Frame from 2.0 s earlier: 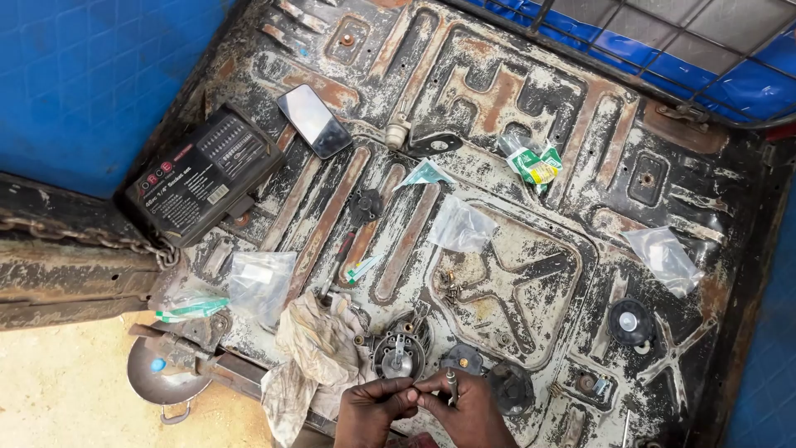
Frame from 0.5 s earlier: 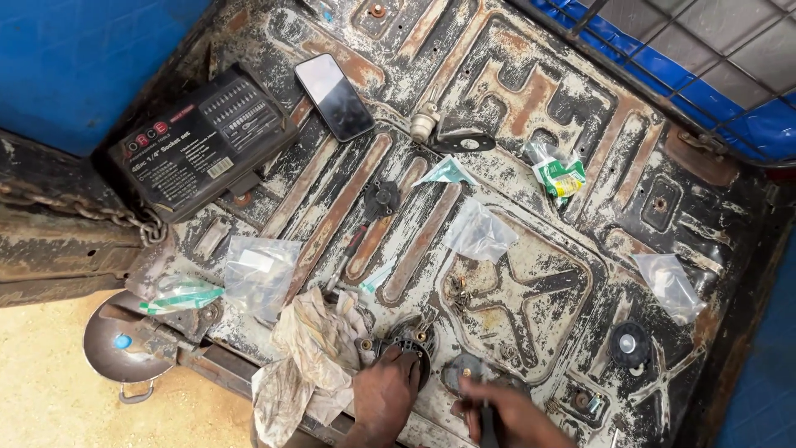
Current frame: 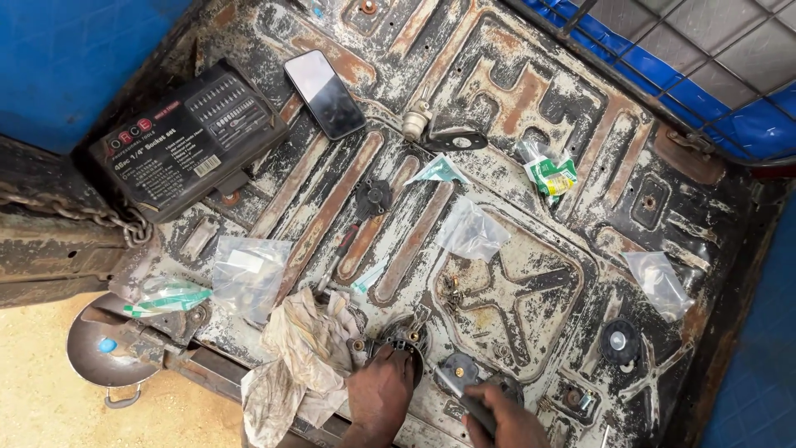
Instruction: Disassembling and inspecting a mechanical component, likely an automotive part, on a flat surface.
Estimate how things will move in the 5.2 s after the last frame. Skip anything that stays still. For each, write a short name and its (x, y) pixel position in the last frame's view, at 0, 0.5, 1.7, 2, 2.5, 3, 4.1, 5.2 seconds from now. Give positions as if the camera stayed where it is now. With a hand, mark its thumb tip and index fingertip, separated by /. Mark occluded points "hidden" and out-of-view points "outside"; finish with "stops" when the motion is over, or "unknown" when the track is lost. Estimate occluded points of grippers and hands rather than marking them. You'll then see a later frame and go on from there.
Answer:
black-handled screwdriver: (474, 406) (459, 379) (461, 377) (460, 378) (456, 375) (452, 376) (446, 373) (459, 365)
right hand: (469, 416)/(471, 392) (459, 394)/(454, 379) (459, 390)/(454, 376) (459, 391)/(453, 376) (451, 382)/(451, 368) (448, 385)/(443, 371) (453, 396)/(442, 377) (452, 372)/(457, 353)

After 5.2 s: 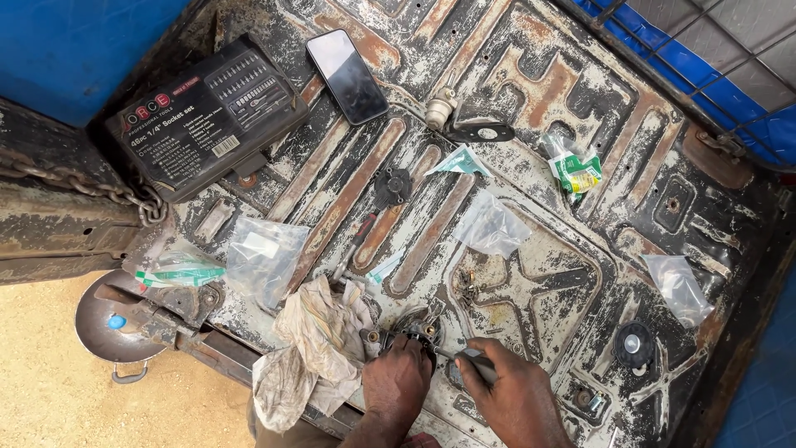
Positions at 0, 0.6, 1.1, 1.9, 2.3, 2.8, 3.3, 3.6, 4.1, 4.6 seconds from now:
black-handled screwdriver: (473, 361) (472, 367) (470, 369) (467, 365) (462, 356) (463, 354) (460, 358) (452, 362) (464, 369) (464, 375)
left hand: (425, 356)/(413, 359) (426, 355)/(413, 357) (427, 356)/(412, 357) (427, 355)/(412, 357) (427, 356)/(412, 356) (421, 359)/(412, 357) (425, 367)/(424, 363) (444, 362)/(481, 374) (437, 369)/(469, 379) (438, 360)/(475, 374)
right hand: (466, 367)/(471, 348) (460, 367)/(463, 360) (466, 377)/(468, 350) (456, 381)/(458, 337) (454, 368)/(456, 323) (480, 376)/(467, 353) (452, 361)/(495, 389) (458, 354)/(501, 404) (474, 384)/(485, 373) (480, 398)/(475, 384)

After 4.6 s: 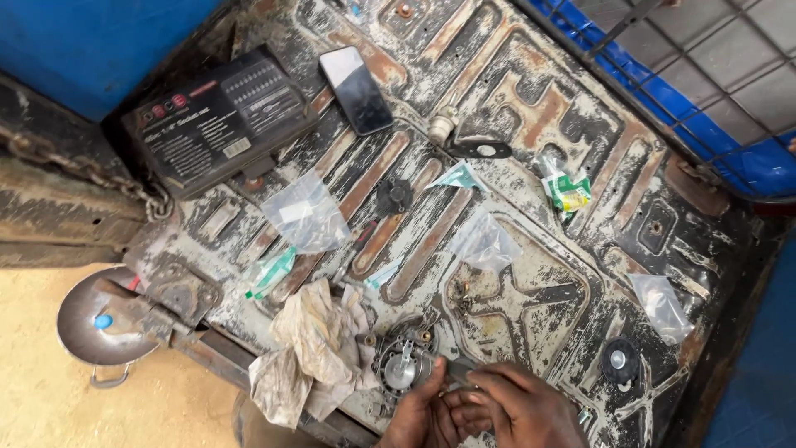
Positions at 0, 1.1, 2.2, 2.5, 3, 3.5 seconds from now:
black-handled screwdriver: (464, 371) (467, 367) (459, 352) (457, 350) (455, 354) (442, 355)
left hand: (438, 358)/(472, 374) (434, 355)/(464, 369) (431, 386)/(409, 347) stops
right hand: (480, 393)/(475, 381) (476, 380)/(495, 381) (479, 379)/(462, 353) (488, 385)/(468, 350) (482, 392)/(466, 350) (457, 380)/(459, 363)

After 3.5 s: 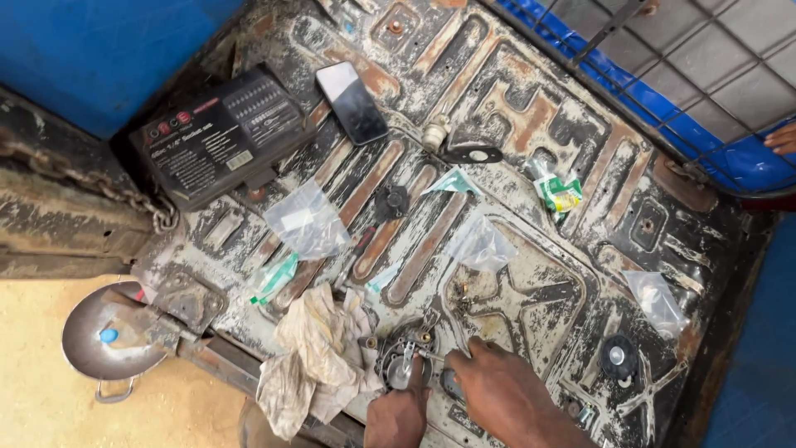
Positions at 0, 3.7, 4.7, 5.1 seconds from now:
black-handled screwdriver: (442, 358) (520, 310) (468, 412) (464, 401)
left hand: (428, 391)/(413, 354) (352, 438)/(345, 429) (431, 435)/(428, 424) (435, 396)/(432, 394)
right hand: (457, 382)/(458, 365) (498, 322)/(496, 321) (444, 433)/(447, 423) (442, 405)/(439, 398)

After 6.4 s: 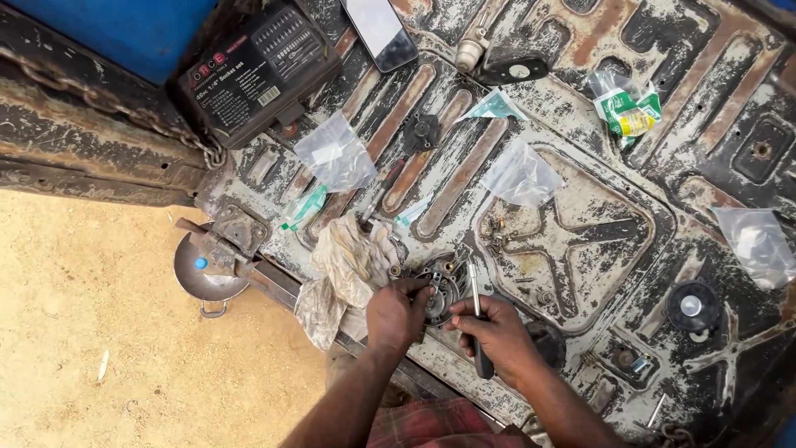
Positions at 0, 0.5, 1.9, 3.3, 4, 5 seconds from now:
black-handled screwdriver: (479, 324) (480, 327) (484, 309) (471, 295) (463, 286) (469, 288)
right hand: (457, 320)/(454, 314) (462, 323)/(459, 305) (488, 327)/(489, 305) (485, 312)/(476, 299) (461, 297)/(464, 289) (469, 300)/(469, 286)

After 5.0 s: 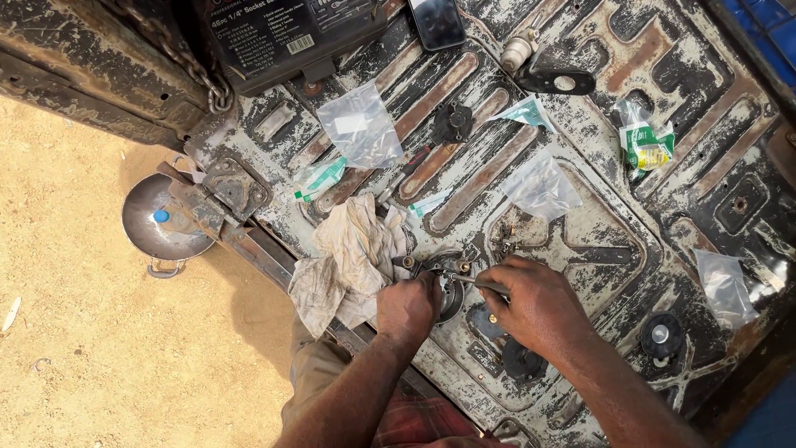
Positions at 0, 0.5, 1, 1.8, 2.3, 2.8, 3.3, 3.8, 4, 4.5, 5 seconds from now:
black-handled screwdriver: (485, 285) (488, 288) (488, 290) (474, 282) (476, 284) (476, 287) (474, 282) (476, 284) (473, 281) (470, 278) (479, 285)
right hand: (485, 298)/(484, 284) (486, 298)/(486, 285) (488, 303)/(485, 286) (479, 303)/(474, 286) (480, 298)/(476, 285) (478, 299)/(475, 287) (478, 295)/(480, 284) (477, 294)/(484, 285) (472, 291)/(482, 284) (494, 312)/(477, 281) (473, 303)/(491, 285)

